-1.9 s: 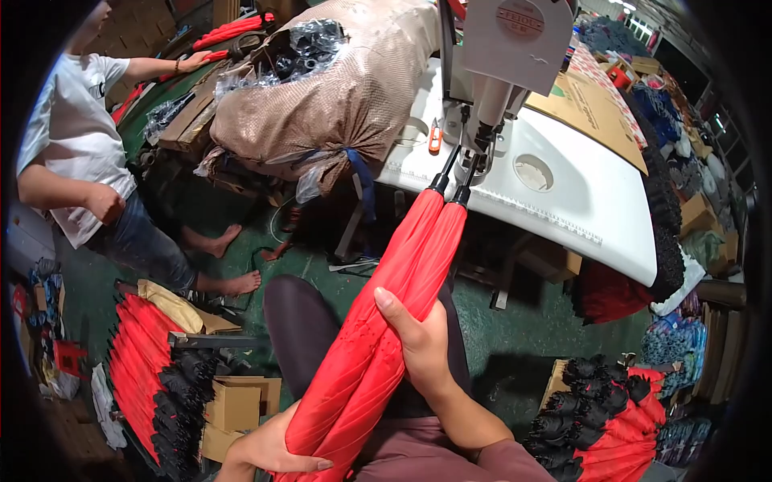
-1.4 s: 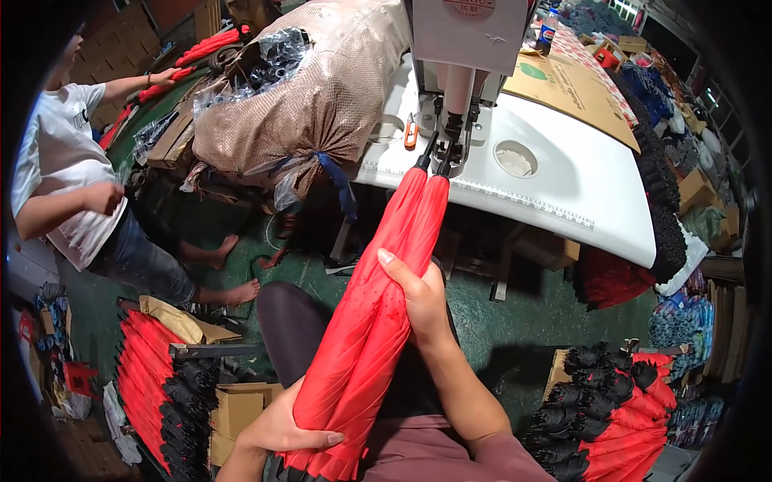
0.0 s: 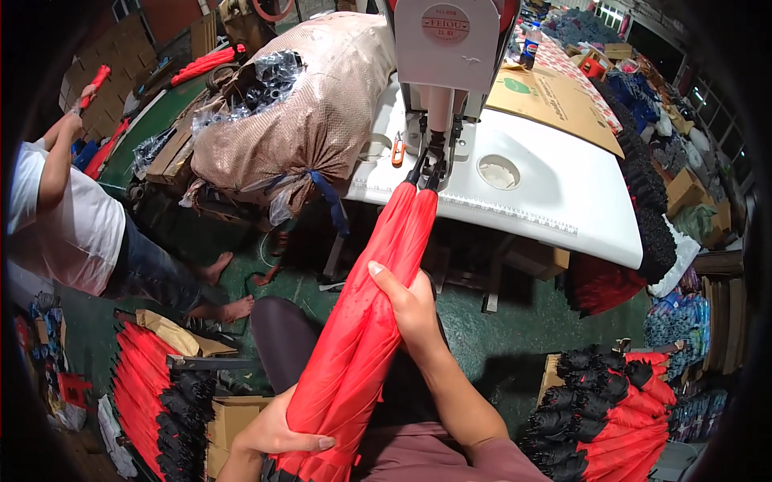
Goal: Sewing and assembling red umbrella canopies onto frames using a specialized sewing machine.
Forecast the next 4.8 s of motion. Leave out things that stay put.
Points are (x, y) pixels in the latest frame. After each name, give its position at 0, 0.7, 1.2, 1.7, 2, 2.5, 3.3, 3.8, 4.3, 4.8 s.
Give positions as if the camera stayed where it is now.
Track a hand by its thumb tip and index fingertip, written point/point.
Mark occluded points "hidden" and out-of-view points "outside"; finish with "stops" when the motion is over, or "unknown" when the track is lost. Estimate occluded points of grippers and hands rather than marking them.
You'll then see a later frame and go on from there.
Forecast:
pair of folded red umbrellas: (364, 328) (377, 326) (377, 325) (375, 326) (375, 325) (375, 325) (366, 341) (327, 367) (169, 406) (139, 383)
left hand: (336, 446)/(335, 380) (347, 443)/(347, 375) stops

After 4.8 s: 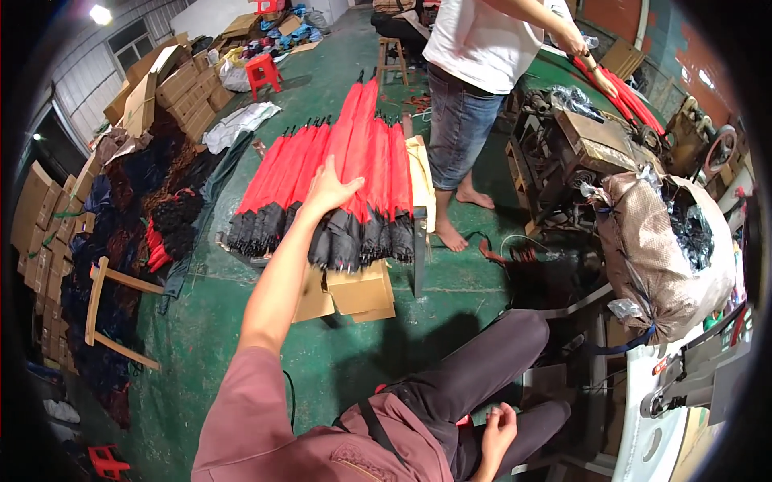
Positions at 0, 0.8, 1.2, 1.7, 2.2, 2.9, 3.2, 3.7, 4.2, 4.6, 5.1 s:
pair of folded red umbrellas: (347, 163) (359, 184) stops
left hand: (357, 186)/(325, 159) (376, 239)/(362, 219) (395, 261)/(391, 243) (481, 385)/(486, 379) (509, 424)/(514, 421) (497, 400)/(497, 402) (497, 393)/(496, 395) (493, 389)/(493, 392) (496, 393)/(495, 395) (499, 396)/(498, 398) (502, 397)/(499, 402)
right hand: (500, 409)/(502, 405) (485, 411)/(492, 407) (486, 412)/(492, 407) (500, 425)/(507, 419) (498, 452)/(505, 447) outside outside unknown

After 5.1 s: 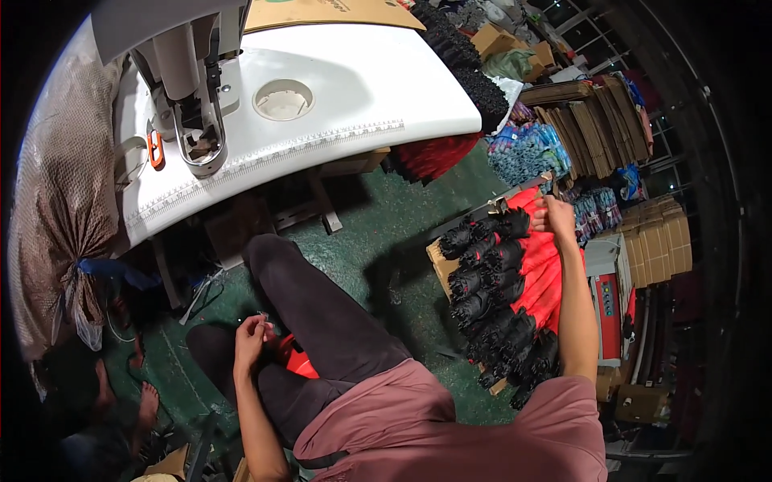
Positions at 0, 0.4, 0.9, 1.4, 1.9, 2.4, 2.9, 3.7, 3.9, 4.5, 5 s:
pair of folded red umbrellas: (538, 221) (537, 217) (536, 219) (530, 220) (528, 216) (536, 218) (532, 219) (564, 190) (562, 174) (542, 146) (419, 373)
left hand: (261, 320)/(266, 318) (260, 319)/(266, 317) (262, 320)/(267, 317) (263, 320)/(267, 316) (262, 318)/(266, 315) (265, 313)/(270, 310) (266, 312)/(271, 309) outside outside unknown
right hand: (539, 200)/(531, 212) (535, 211)/(542, 221) (521, 206)/(525, 222) (529, 214)/(535, 231) (518, 201)/(527, 220) (515, 205)/(518, 214) (506, 209)/(507, 218) (528, 198)/(561, 195) (486, 203)/(541, 179) (307, 269)/(354, 179) (283, 395)/(281, 316)

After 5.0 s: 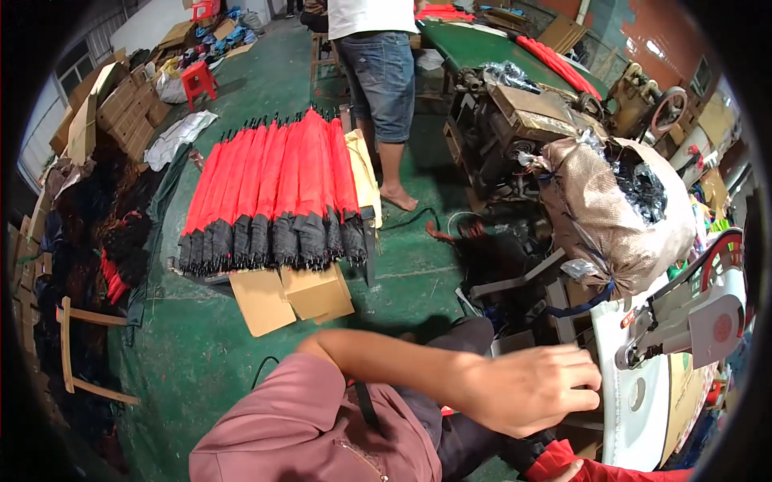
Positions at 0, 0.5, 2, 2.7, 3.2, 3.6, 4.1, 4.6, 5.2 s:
pair of folded red umbrellas: (597, 472) (635, 362) (589, 352) (585, 340) (588, 338) (590, 333) (592, 345) (612, 351) (534, 355)
left hand: (565, 424)/(586, 403) (564, 432)/(578, 385) (515, 405)/(527, 370) (512, 407)/(526, 362) (510, 404)/(528, 360) (514, 403)/(524, 359) (491, 408)/(517, 374) (510, 424)/(540, 368) (423, 407)/(470, 358)
right hand: (543, 408)/(595, 415) (509, 411)/(581, 417) (564, 393)/(563, 373) (551, 376)/(555, 361) (541, 383)/(555, 347) (537, 372)/(553, 349) (541, 372)/(555, 354) (587, 368)/(599, 346) (577, 346)/(575, 325)

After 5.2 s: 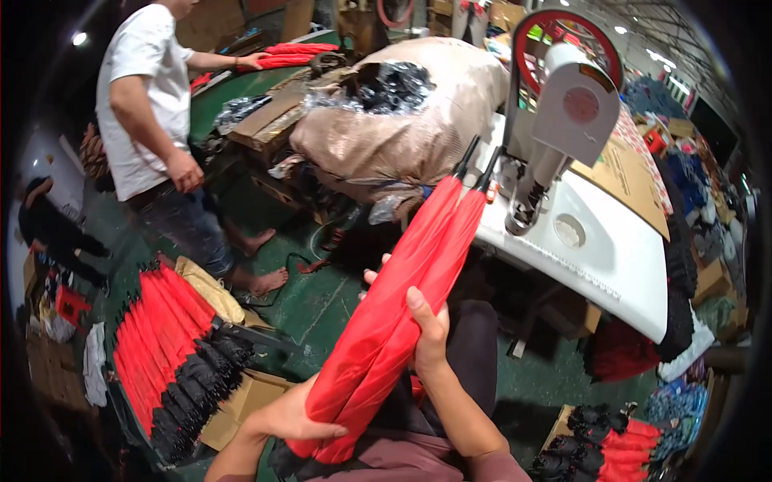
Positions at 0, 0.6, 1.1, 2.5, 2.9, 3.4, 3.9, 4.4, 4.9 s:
pair of folded red umbrellas: (388, 325) (430, 339) (434, 336) (444, 343) (443, 343) (443, 340) (432, 351) (358, 367) (253, 381)
left hand: (348, 435)/(353, 368) (373, 448)/(383, 387) (387, 433)/(394, 378) (388, 440)/(402, 389) (389, 437)/(401, 390) (391, 439)/(403, 392) (364, 454)/(380, 409) (363, 464)/(311, 411) (307, 464)/(240, 437)
right hand: (409, 290)/(401, 269) (454, 298)/(451, 290) unknown

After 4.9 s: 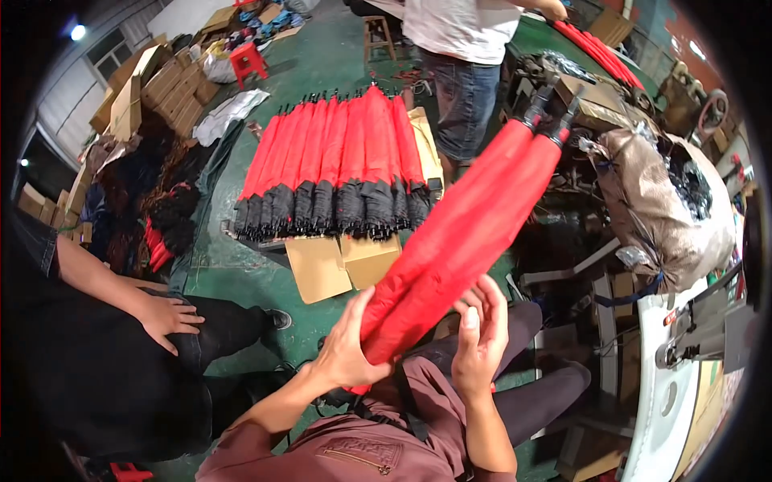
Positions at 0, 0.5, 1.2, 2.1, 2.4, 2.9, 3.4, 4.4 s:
pair of folded red umbrellas: (440, 259) (320, 165) (332, 153) hidden hidden hidden hidden hidden
left hand: (390, 359)/(371, 286) (326, 215)/(291, 171) (344, 175)/(322, 162) (526, 357)/(528, 356) (512, 365)/(514, 363) stops
right hand: (472, 303)/(481, 277) (498, 342)/(495, 336) (497, 347)/(493, 343) (553, 472)/(556, 466) outside outside outside outside

